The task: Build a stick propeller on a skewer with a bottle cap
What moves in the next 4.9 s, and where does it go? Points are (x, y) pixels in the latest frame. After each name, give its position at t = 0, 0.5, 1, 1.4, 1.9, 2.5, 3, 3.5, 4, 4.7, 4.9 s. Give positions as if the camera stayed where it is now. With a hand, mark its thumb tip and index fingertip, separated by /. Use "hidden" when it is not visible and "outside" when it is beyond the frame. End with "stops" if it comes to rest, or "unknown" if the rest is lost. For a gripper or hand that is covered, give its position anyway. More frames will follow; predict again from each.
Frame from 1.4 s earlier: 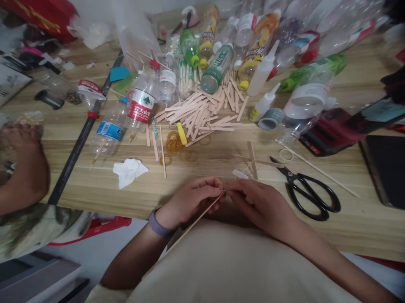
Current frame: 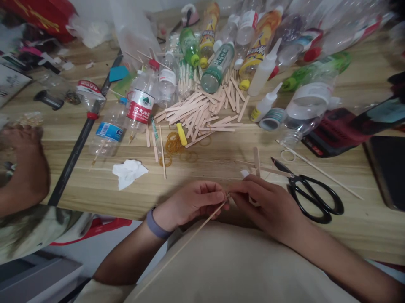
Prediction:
skewer propeller with white bottle cap: (244, 174) (230, 197) (236, 192) (238, 191) (230, 184) (228, 178) (232, 179) (231, 184) (224, 196) (239, 182) (238, 182)
thin rubber band: (228, 196) (229, 198) (230, 200) (234, 199) (231, 191) (228, 187) (228, 198) (223, 197) (226, 192) hidden hidden
left hand: (230, 194)/(223, 202) (229, 195)/(222, 201) (230, 195)/(224, 201) (232, 197)/(224, 204) (225, 193)/(217, 199) (220, 187)/(215, 194) (222, 191)/(221, 198) (220, 189)/(217, 202) (223, 191)/(218, 200) (230, 191)/(217, 201) (229, 192)/(217, 201)
right hand: (236, 191)/(227, 194) (236, 197)/(228, 202) (231, 196)/(237, 210) (245, 201)/(250, 211) (249, 194)/(239, 193) (246, 186)/(243, 191) (222, 183)/(232, 198) (228, 193)/(238, 206) (233, 188)/(231, 194) (240, 202)/(226, 195) (240, 202)/(226, 196)

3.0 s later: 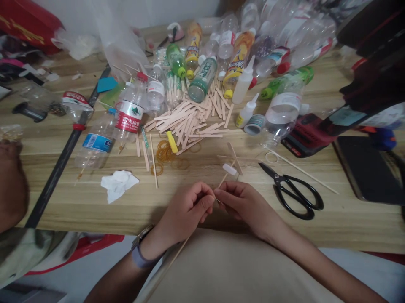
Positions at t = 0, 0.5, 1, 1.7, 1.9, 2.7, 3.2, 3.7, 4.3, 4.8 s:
skewer propeller with white bottle cap: (221, 183) (220, 188) (214, 200) (227, 186) (226, 186) (225, 186) (225, 181) (230, 180) (230, 179) (215, 201)
left hand: (212, 196)/(211, 203) (210, 194)/(208, 208) (213, 196)/(209, 205) (219, 196)/(208, 206) (218, 197)/(209, 207) (214, 207)/(215, 205) (211, 201)/(213, 202) (217, 197)/(214, 204) (219, 199)/(216, 198) (216, 206)/(213, 207)
right hand: (211, 188)/(222, 202) (218, 198)/(228, 210) (222, 193)/(221, 198) (229, 205)/(216, 200) (229, 206)/(216, 201) (226, 208)/(214, 206) (222, 204)/(205, 198) (221, 198)/(213, 197) (224, 200)/(210, 194) (218, 198)/(211, 203)

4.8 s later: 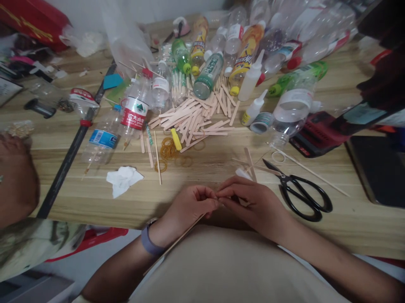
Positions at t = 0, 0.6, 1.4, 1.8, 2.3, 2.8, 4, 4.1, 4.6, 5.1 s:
skewer propeller with white bottle cap: (218, 199) (219, 199) (219, 202) (228, 192) (225, 190) (223, 191) (225, 187) (223, 189) (225, 187) (229, 167)
left hand: (219, 205)/(216, 205) (220, 190)/(217, 200) (225, 201)/(224, 201) (221, 198)/(219, 203) (216, 191)/(214, 196) (210, 185)/(205, 189) (217, 185)/(218, 190) (215, 186)/(219, 184) (216, 197)/(215, 203) (224, 180)/(219, 189)
right hand: (222, 197)/(214, 201) (227, 195)/(224, 200) (226, 196)/(225, 200) (234, 195)/(232, 198) (225, 203)/(224, 214) (238, 214)/(226, 220) (231, 195)/(233, 208) (234, 191)/(237, 204) (232, 197)/(239, 212) (235, 167)/(232, 176)

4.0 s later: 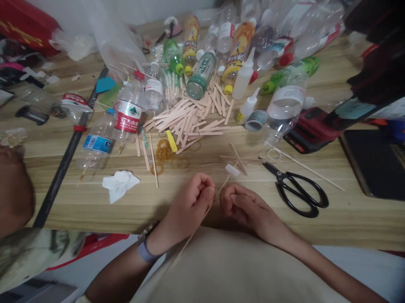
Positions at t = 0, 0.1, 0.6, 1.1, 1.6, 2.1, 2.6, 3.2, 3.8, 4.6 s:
skewer propeller with white bottle cap: (220, 189) (219, 190) (220, 188) (223, 168) (232, 166) (232, 169) (230, 172) (224, 195) (225, 194) (224, 190)
thin rubber band: (218, 195) (217, 200) (216, 197) hidden hidden hidden hidden (217, 208) (216, 205) (216, 204)
left hand: (212, 187)/(214, 191) (210, 187)/(215, 185) (213, 198)/(211, 205) (219, 182)/(215, 191) (220, 186)/(213, 197) (225, 188)/(217, 199) (224, 185)/(215, 197) (215, 204)/(210, 214) (215, 204)/(208, 217) (213, 197)/(201, 210)
right hand: (226, 196)/(229, 209) (230, 192)/(233, 205) (227, 198)/(234, 213) (229, 168)/(226, 177) (230, 166)/(230, 179) (229, 168)/(226, 183) (222, 179)/(228, 195) (218, 210)/(246, 222) (217, 203)/(237, 216) (219, 202)/(237, 216)

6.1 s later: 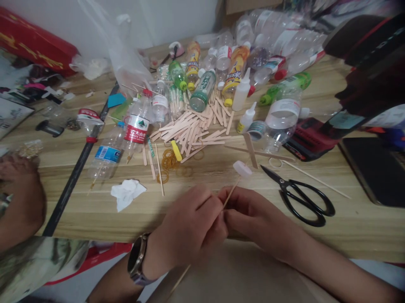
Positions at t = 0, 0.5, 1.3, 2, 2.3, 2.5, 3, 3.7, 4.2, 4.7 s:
skewer propeller with white bottle cap: (227, 199) (230, 205) (225, 202) (232, 229) (225, 209) (213, 199) (206, 170) (207, 179) (206, 186) (209, 187)
thin rubber band: hidden hidden (227, 218) hidden hidden hidden hidden (210, 183) hidden hidden
left hand: (216, 210)/(218, 227) (214, 207)/(215, 224) (215, 200)/(199, 218) (219, 212)/(220, 228) (219, 193)/(217, 208) (208, 186)/(209, 201) (205, 167)/(200, 174) (202, 182)/(205, 178) (200, 189)/(202, 197) (205, 188)/(207, 194)
right hand: (221, 219)/(220, 216) (219, 221)/(220, 218) (231, 218)/(258, 232) (228, 212)/(253, 236) (226, 196)/(243, 218) (216, 192)/(231, 218) (204, 178)/(201, 188) (216, 189)/(220, 192) (211, 193)/(208, 200) (210, 197)/(206, 204)

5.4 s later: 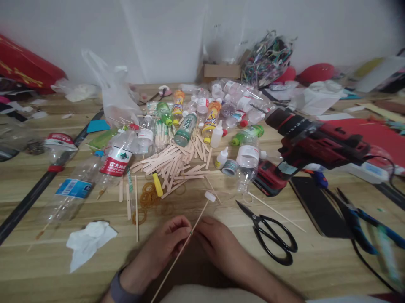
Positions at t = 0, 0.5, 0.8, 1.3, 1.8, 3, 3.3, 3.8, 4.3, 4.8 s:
skewer propeller with white bottle cap: (197, 222) (194, 218) (184, 212) (169, 207) (163, 201) (175, 213) (187, 216) (197, 224) (190, 218) (191, 201)
small glue bottle with yellow label: (222, 158) (222, 158) (222, 158) (222, 158) (220, 159) (202, 227) (207, 233) (212, 234) (209, 224) (217, 230)
thin rubber band: hidden (187, 226) (180, 225) (174, 219) (170, 210) (173, 216) (184, 220) (194, 230) (189, 221) (190, 204)
left hand: (194, 230)/(188, 237) (190, 224)/(185, 228) (178, 221)/(176, 222) (166, 215)/(164, 216) (157, 200)/(161, 203) (172, 212)/(170, 224) (182, 218)/(183, 227) (191, 228)/(191, 234) (187, 223)/(190, 228) (190, 204)/(192, 210)
right hand: (196, 233)/(189, 240) (195, 234)/(187, 237) (213, 256)/(200, 244) (248, 202)/(245, 195) (222, 154)/(226, 146) (197, 237)/(192, 225) (201, 240)/(192, 224) (203, 239)/(197, 224) (202, 231)/(197, 219) (210, 234)/(202, 221)

